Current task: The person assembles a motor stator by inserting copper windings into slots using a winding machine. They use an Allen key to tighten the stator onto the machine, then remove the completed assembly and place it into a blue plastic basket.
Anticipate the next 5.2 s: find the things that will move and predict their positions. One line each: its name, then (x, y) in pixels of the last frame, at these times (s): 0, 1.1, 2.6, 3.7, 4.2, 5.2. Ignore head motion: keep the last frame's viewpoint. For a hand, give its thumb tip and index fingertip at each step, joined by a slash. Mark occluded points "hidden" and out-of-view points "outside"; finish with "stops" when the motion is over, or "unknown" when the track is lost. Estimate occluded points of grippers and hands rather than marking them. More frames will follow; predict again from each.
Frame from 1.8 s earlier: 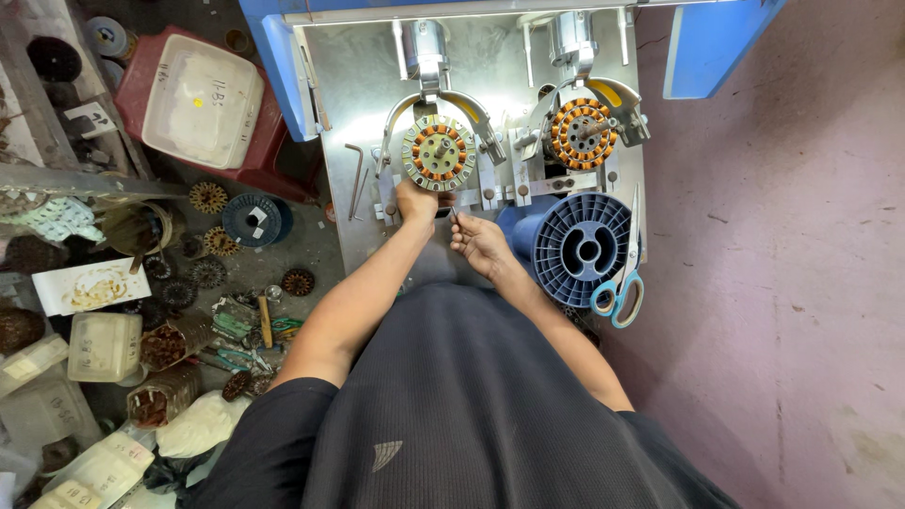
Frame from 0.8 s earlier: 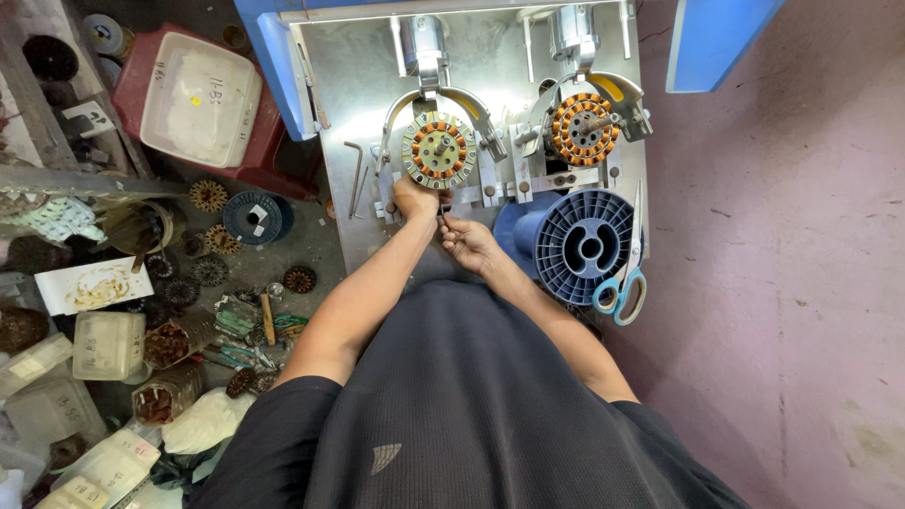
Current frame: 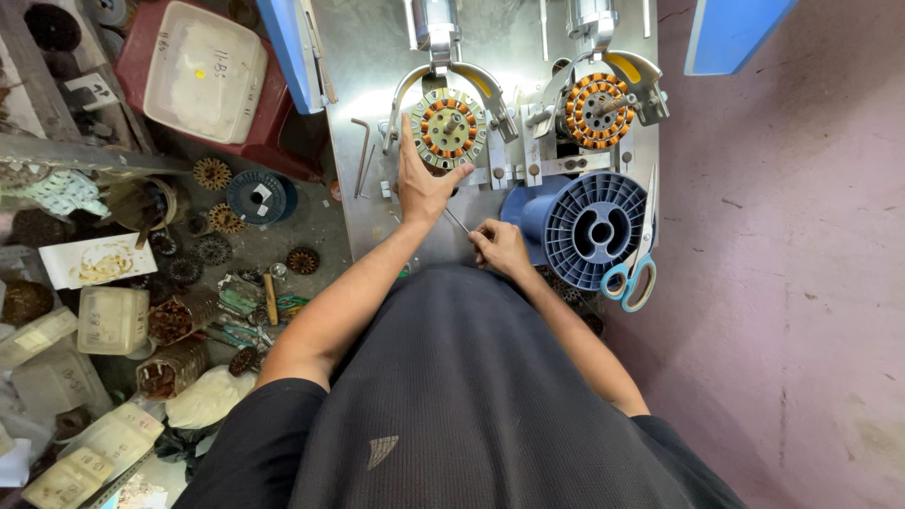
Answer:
left hand: (473, 168)/(401, 116) (396, 275)/(399, 252) (465, 143)/(436, 87) (464, 138)/(431, 80) (422, 198)/(404, 169) (401, 270)/(391, 253)
right hand: (472, 233)/(476, 240) (483, 245)/(499, 242) (476, 115)/(461, 100) (454, 118)/(456, 103) (446, 182)/(449, 170) (457, 225)/(453, 217)

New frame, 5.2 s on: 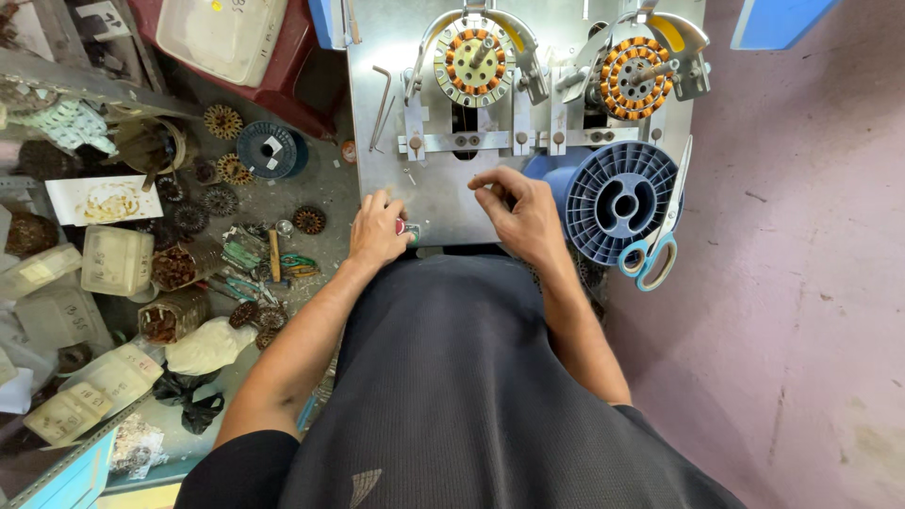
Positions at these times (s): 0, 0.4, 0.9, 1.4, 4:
left hand: (411, 236)/(402, 218) (399, 227)/(387, 221) (410, 206)/(400, 198) (457, 124)/(464, 128) (449, 84)/(449, 88)
right hand: (477, 191)/(474, 181) (498, 213)/(495, 203) (491, 215)/(489, 208) (491, 159)/(496, 145) outside

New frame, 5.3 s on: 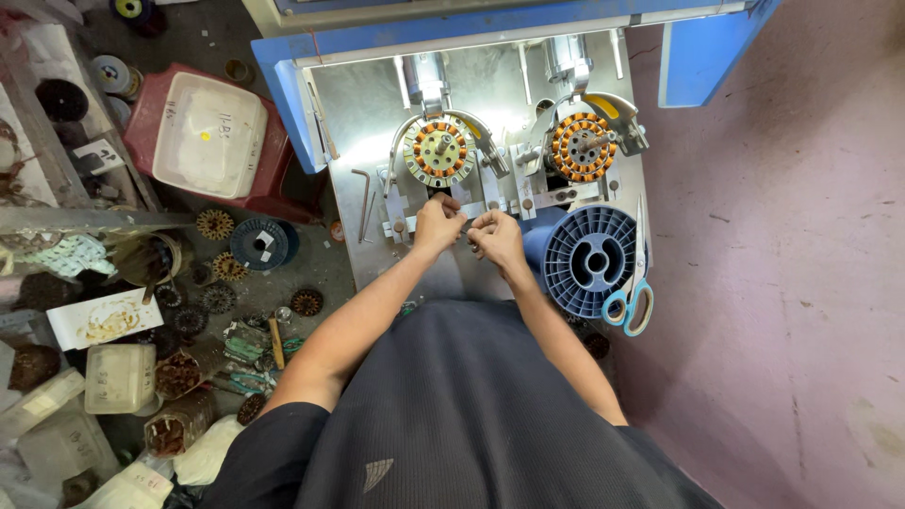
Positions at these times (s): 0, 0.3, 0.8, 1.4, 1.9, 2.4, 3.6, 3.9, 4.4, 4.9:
small silver Allen key: (468, 222) (470, 216) (463, 201) (458, 202) (454, 207) (456, 207) (478, 255) (472, 251) (471, 259) (471, 259)
left hand: (462, 213)/(455, 207) (462, 191)/(462, 189) (431, 167)/(439, 160) (436, 169)/(441, 168) (440, 171)/(444, 169) (437, 170)/(440, 169) (391, 309)/(386, 290) (401, 243)/(389, 222) (426, 129)/(433, 126) (417, 213)/(423, 211)
right hand: (471, 232)/(475, 228) (478, 214)/(485, 213) (463, 208)/(469, 198) (457, 205)/(462, 211) (453, 215)/(460, 219) (465, 203)/(453, 215) (488, 267)/(502, 264) (485, 271)/(499, 255) (473, 302)/(471, 251) (522, 174)/(516, 128)

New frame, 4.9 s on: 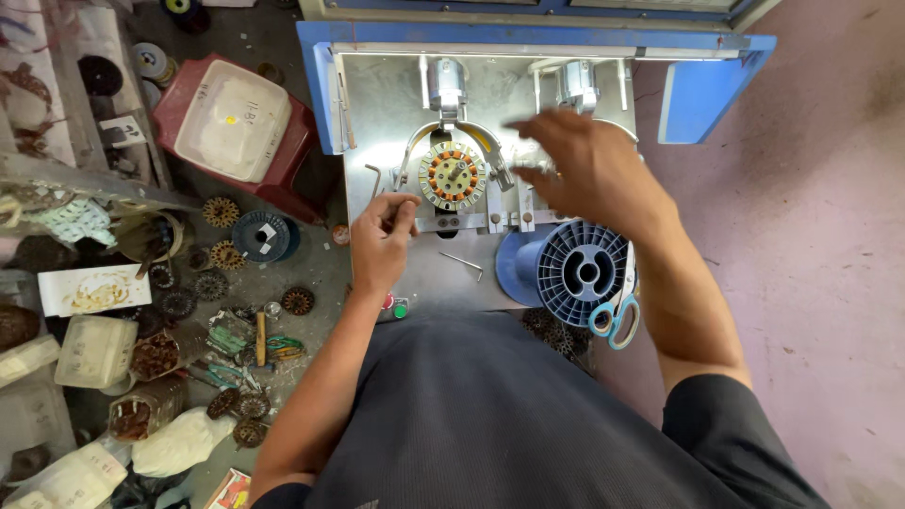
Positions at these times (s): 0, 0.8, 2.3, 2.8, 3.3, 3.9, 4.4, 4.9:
left hand: (411, 202)/(417, 202) (443, 205)/(443, 210) (418, 143)/(416, 148) (448, 205)/(447, 204) (437, 210)/(438, 209) stops
right hand: (515, 172)/(514, 128) (460, 8)/outside unknown

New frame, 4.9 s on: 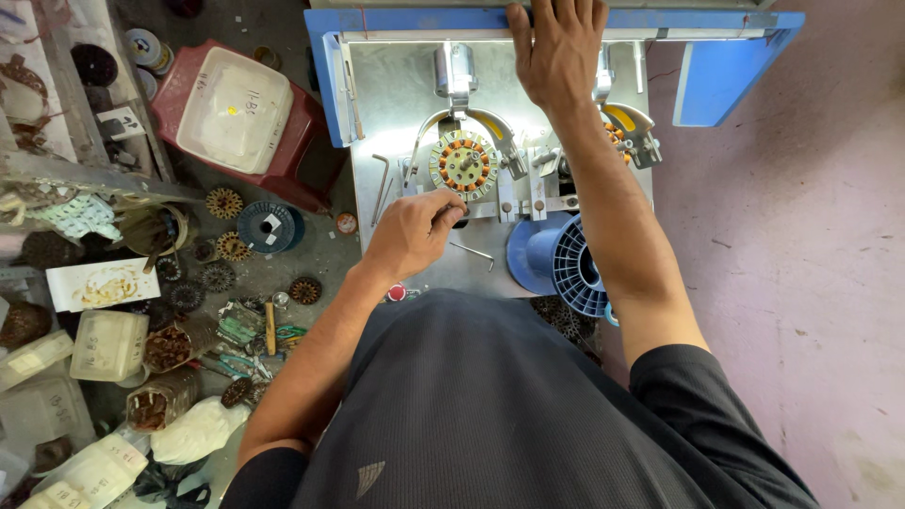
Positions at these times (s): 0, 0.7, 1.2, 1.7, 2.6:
right hand: (517, 11)/outside (496, 4)/outside (510, 6)/outside stops

